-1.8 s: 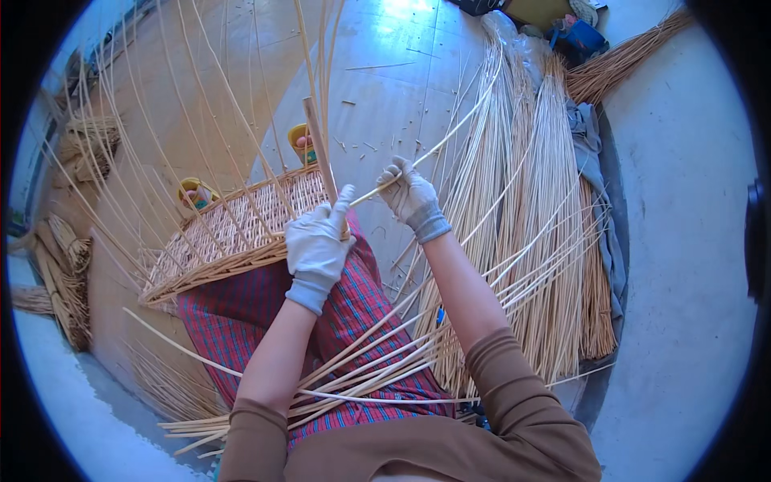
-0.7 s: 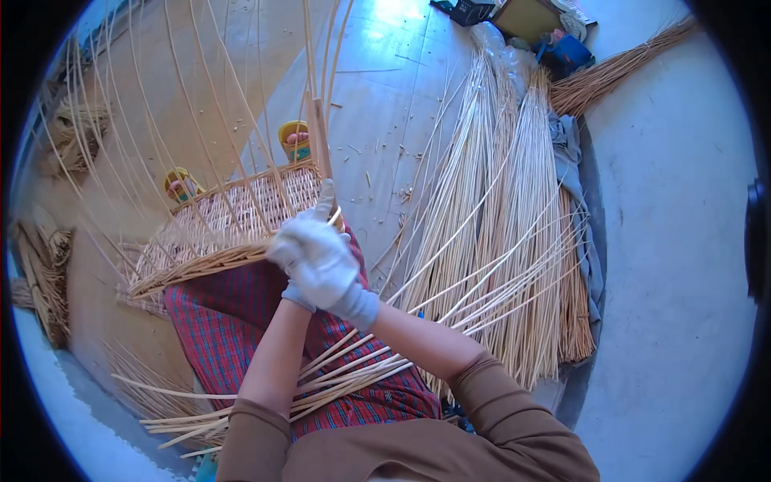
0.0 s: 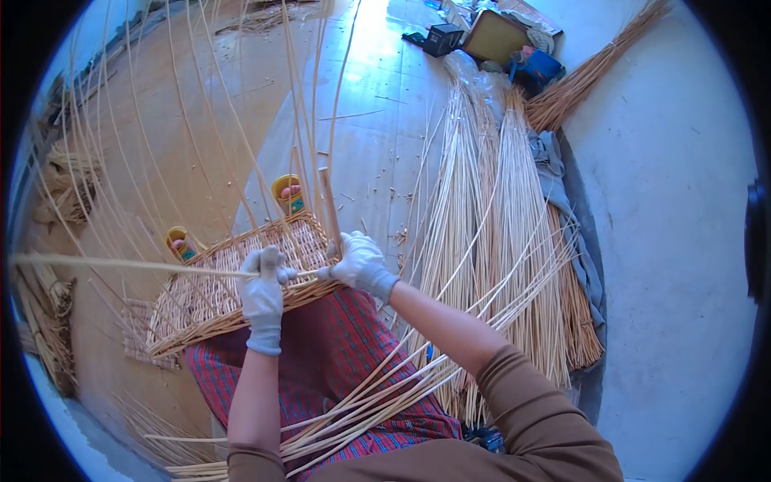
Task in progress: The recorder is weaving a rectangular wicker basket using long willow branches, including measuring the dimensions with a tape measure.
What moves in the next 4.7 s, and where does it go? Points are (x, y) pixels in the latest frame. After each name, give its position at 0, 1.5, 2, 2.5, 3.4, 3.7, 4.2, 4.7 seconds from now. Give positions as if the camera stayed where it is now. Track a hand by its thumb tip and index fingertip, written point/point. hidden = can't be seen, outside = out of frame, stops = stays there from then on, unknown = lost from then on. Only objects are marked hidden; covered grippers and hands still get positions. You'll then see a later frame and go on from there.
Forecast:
long willow branch: hidden (402, 257) (406, 257) (362, 230) (389, 234) (457, 172) stops
long willow branch: hidden hidden hidden hidden hidden (391, 327) (392, 267) (447, 259)
left hand: (271, 245)/(277, 256) (279, 329)/(274, 311) (273, 313)/(257, 277) (313, 281)/(311, 286) (313, 273)/(309, 277) (302, 341)/(289, 315) (270, 343)/(266, 340) (286, 278)/(278, 281)
right hand: (323, 272)/(339, 252) (393, 247)/(391, 239) (464, 225)/(467, 224) (375, 195)/(380, 187) (404, 250)/(387, 256) (356, 369)/(354, 355) (357, 294)/(356, 279) (381, 267)/(387, 265)

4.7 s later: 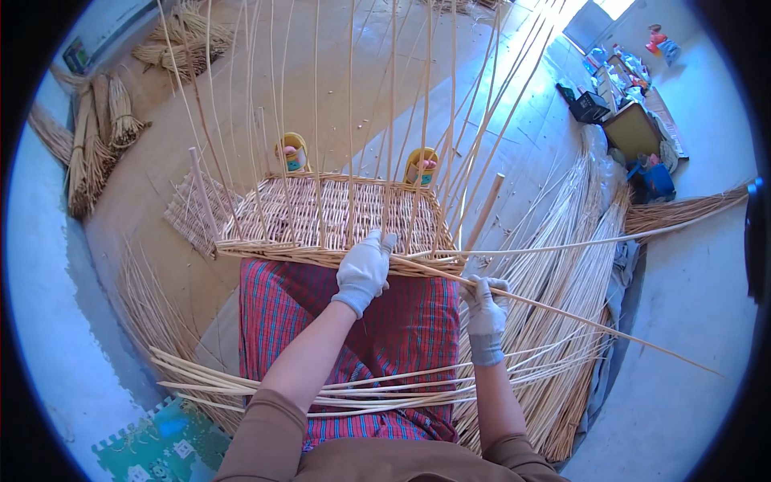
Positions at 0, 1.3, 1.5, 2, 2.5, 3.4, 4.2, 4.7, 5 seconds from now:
rectangular wicker basket: (337, 223) (345, 226) (346, 226) (347, 229) (348, 227) (346, 188) (356, 232) (345, 221) (342, 221)
long willow branch: (542, 306) (583, 212) (546, 290) (571, 254) (573, 234) (575, 203) stops
left hand: (394, 244)/(379, 241) (400, 249)/(386, 254) (398, 245)/(385, 252) (389, 241)/(374, 231) (433, 246)/(430, 254) (378, 213)/(376, 166) (340, 255)/(351, 221) (320, 249)/(329, 221) (356, 295)/(360, 254)
right hand: (481, 282)/(486, 283) (524, 229)/(494, 236) (505, 272)/(476, 276) (553, 251)/(536, 245) (472, 121)/(471, 116) (405, 219)/(439, 171) (457, 356)/(441, 344) (446, 366)/(443, 369) (443, 363)/(443, 370)

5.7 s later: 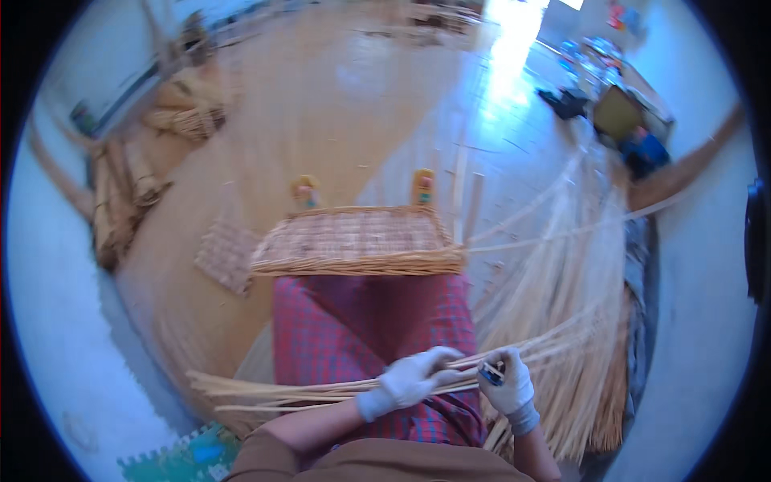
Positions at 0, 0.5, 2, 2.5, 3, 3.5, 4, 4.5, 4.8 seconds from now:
small blue tape measure: (492, 374) (476, 207) (393, 181) (487, 181) (475, 186) (467, 196) (429, 237) (381, 287) (381, 287)
long willow branch: (530, 207) (530, 207) (530, 207) (530, 207) (530, 207) (530, 207) (530, 207) (537, 203) (551, 229)
left hand: (451, 372)/(450, 360) (237, 213)/(241, 212) (221, 186)/(231, 176) (222, 202)/(226, 190) (214, 203)/(218, 195) (206, 195)/(205, 186) (365, 253)/(364, 240) (439, 276)/(448, 237) (437, 263)/(452, 238)
right hand: (479, 375)/(492, 361) (474, 209)/(482, 208) (385, 178)/(396, 180) (478, 177)/(488, 175) (477, 182)/(474, 178) (467, 197)/(462, 186) (422, 274)/(424, 272) (503, 226)/(514, 211) (502, 249)/(513, 245)

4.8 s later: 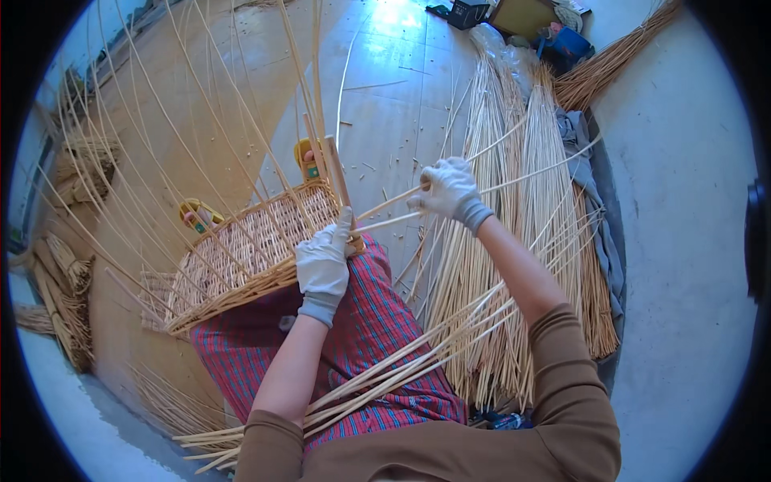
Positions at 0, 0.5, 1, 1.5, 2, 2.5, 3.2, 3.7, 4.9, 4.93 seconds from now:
rectangular wicker basket: (255, 255) (248, 255) (262, 254) (257, 257) (239, 266) (239, 266) (245, 256) (248, 256) (255, 254) (255, 254)
long willow branch: (500, 186) (500, 186) (500, 186) (500, 186) (500, 186) (500, 186) (500, 186) (500, 186) (508, 157) (505, 160)
long willow branch: (464, 161) (166, 306) (166, 262) hidden hidden hidden hidden hidden hidden hidden
long willow branch: hidden hidden hidden hidden (394, 358) (376, 244) (433, 205) (240, 187) (510, 176) (513, 173)
small bunch of willow branches: (379, 376) (379, 376) (379, 376) (379, 376) (365, 387) (369, 380) stops
left hand: (341, 243)/(346, 210) (333, 237)/(318, 214) (247, 226)/(260, 232) (350, 259)/(337, 225) (314, 396)/(313, 392) (230, 330)/(232, 323) (262, 284)/(241, 259) (280, 263)/(284, 269) (308, 238)/(307, 244) (309, 237)/(310, 244)
right hand: (413, 199)/(426, 188) (330, 247)/(314, 232) (332, 237)/(352, 211) (343, 207)/(355, 195) (328, 381)/(323, 375) (353, 266)/(350, 253) (389, 225)/(394, 222) (254, 181)/(244, 166) (395, 218)/(404, 210) (394, 217)/(403, 209)

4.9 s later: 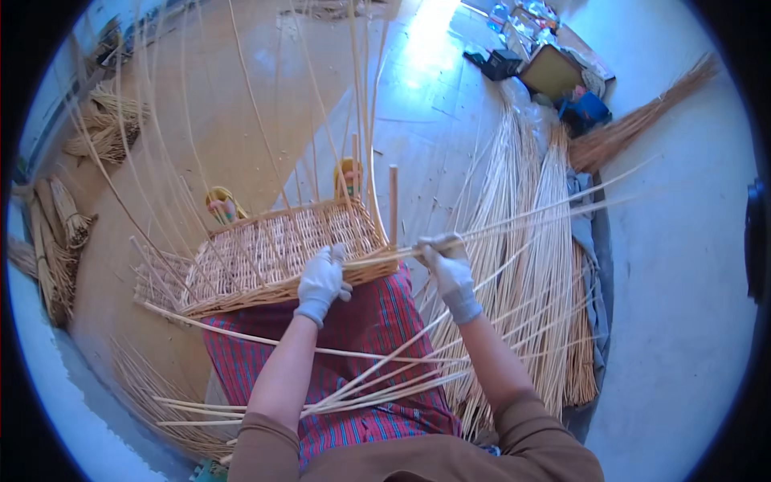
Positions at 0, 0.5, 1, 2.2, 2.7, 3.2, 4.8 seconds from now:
long willow branch: (530, 213) (523, 212) (515, 210) stops
long willow branch: (530, 225) (526, 213) (494, 189) (513, 198) stops
long willow branch: (367, 355) (367, 355) (367, 355) (349, 341) (413, 261) (428, 297) (320, 128)
small bunch of willow branches: (379, 393) (379, 393) (379, 393) (367, 388) (362, 394) stops
left hand: (342, 250)/(339, 257) (343, 246)/(345, 260) (353, 249)/(349, 258) (295, 358)/(288, 343) (249, 319)/(247, 300) (247, 298)/(245, 269) (291, 272)/(288, 278)
right hand: (424, 247)/(433, 241) (314, 163)/(318, 139) (443, 219)/(420, 229) (338, 385)/(334, 370) (377, 260)/(379, 255) (407, 289)/(418, 286) (378, 239)/(350, 248)

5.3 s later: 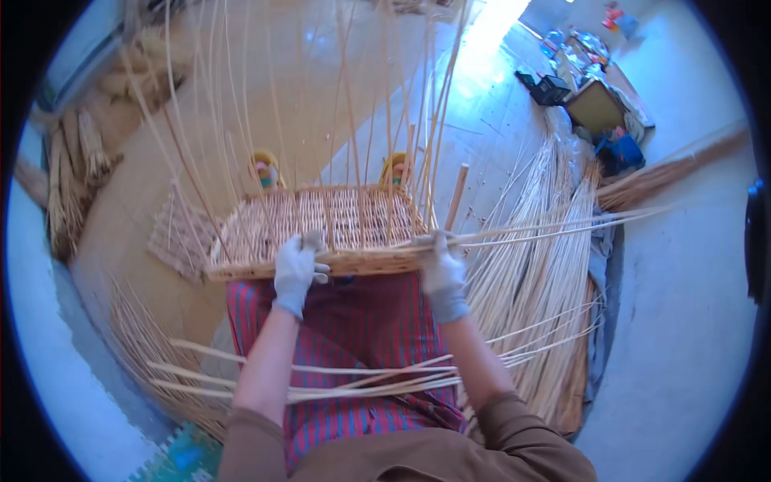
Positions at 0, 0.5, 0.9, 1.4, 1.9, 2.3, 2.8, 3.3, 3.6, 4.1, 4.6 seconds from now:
rectangular wicker basket: (323, 233) (316, 231) (325, 231) (337, 233) (330, 232) (317, 239) (321, 234) (294, 252) (289, 259) (301, 239) (306, 236)
long willow branch: (560, 223) (560, 223) (560, 223) (575, 235) hidden hidden hidden hidden hidden hidden hidden
long willow branch: (482, 235) (351, 163) (511, 234) (550, 240) (452, 252) hidden hidden hidden hidden hidden hidden
long willow branch: hidden hidden hidden hidden hidden hidden hidden (318, 382) (342, 355) (478, 271) (477, 248)
small bunch of willow branches: (367, 383) (367, 383) (367, 383) (367, 383) (367, 383) (367, 383) (367, 381) (338, 386) (357, 385) stops
left hand: (312, 232)/(310, 237) (369, 238)/(364, 257) (375, 233)/(364, 239) (387, 222)/(384, 212) (420, 234)/(414, 236) (344, 330)/(342, 314) (307, 372)/(302, 356) (258, 387)/(254, 379) (271, 362)/(268, 357) (262, 269)/(248, 242) (272, 253)/(259, 239)
right hand: (438, 235)/(434, 239) (372, 149)/(376, 121) (477, 230)/(457, 235) (512, 239)/(515, 239) (463, 217)/(479, 216) (424, 254)/(419, 228) (436, 210)/(450, 199) (409, 242)/(409, 218) (335, 391)/(326, 372) (433, 257)/(436, 255) (406, 250)/(407, 252)

